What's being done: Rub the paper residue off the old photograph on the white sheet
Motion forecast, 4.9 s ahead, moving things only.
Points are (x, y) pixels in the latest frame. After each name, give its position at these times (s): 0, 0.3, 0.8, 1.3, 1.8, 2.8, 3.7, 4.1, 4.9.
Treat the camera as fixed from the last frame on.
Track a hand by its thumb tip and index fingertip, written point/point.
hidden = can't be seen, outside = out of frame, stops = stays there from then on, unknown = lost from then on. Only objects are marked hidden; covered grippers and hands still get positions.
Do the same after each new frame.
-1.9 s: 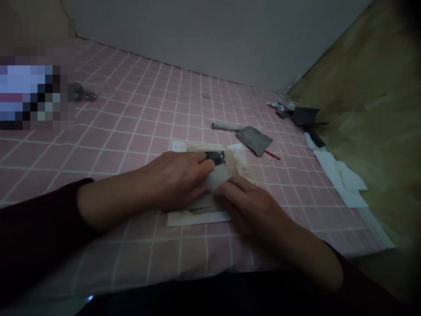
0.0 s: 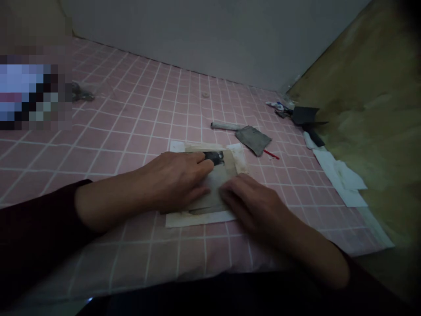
right hand: (234, 197)/(230, 203) (239, 197)/(237, 203) (233, 197)/(232, 203) (234, 199)/(230, 204) (238, 194)/(240, 201) (231, 199)/(229, 207) (235, 193)/(232, 199) (236, 191)/(236, 200) (235, 190)/(234, 196)

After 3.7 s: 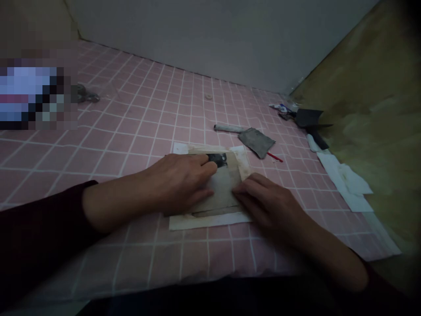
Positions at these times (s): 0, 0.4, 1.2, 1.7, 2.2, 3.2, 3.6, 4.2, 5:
right hand: (236, 195)/(233, 200) (238, 193)/(238, 201) (236, 191)/(236, 197) (237, 188)/(239, 194) (230, 192)/(228, 199) (235, 190)/(236, 196) (236, 191)/(236, 198) (227, 193)/(227, 199) (229, 192)/(231, 195)

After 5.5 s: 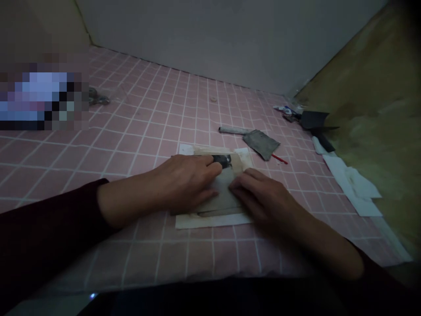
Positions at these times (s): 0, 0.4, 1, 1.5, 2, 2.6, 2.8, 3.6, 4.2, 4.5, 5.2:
right hand: (237, 190)/(236, 195) (239, 190)/(241, 197) (238, 190)/(240, 197) (235, 192)/(236, 196) (238, 190)/(239, 195) (241, 190)/(242, 193) (239, 188)/(240, 195) (239, 190)/(238, 196) (238, 192)/(241, 198) (243, 191)/(246, 198) (238, 192)/(240, 199)

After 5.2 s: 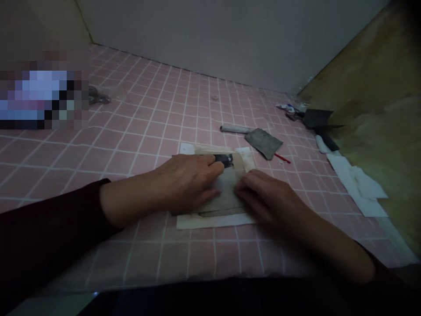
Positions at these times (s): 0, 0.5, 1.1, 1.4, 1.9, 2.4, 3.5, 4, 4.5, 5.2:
right hand: (240, 192)/(243, 199) (246, 191)/(248, 197) (234, 193)/(237, 200) (243, 192)/(245, 199) (239, 192)/(241, 196) (237, 191)/(239, 196) (239, 192)/(239, 199) (233, 192)/(233, 200) (239, 193)/(241, 198) (236, 192)/(237, 197)

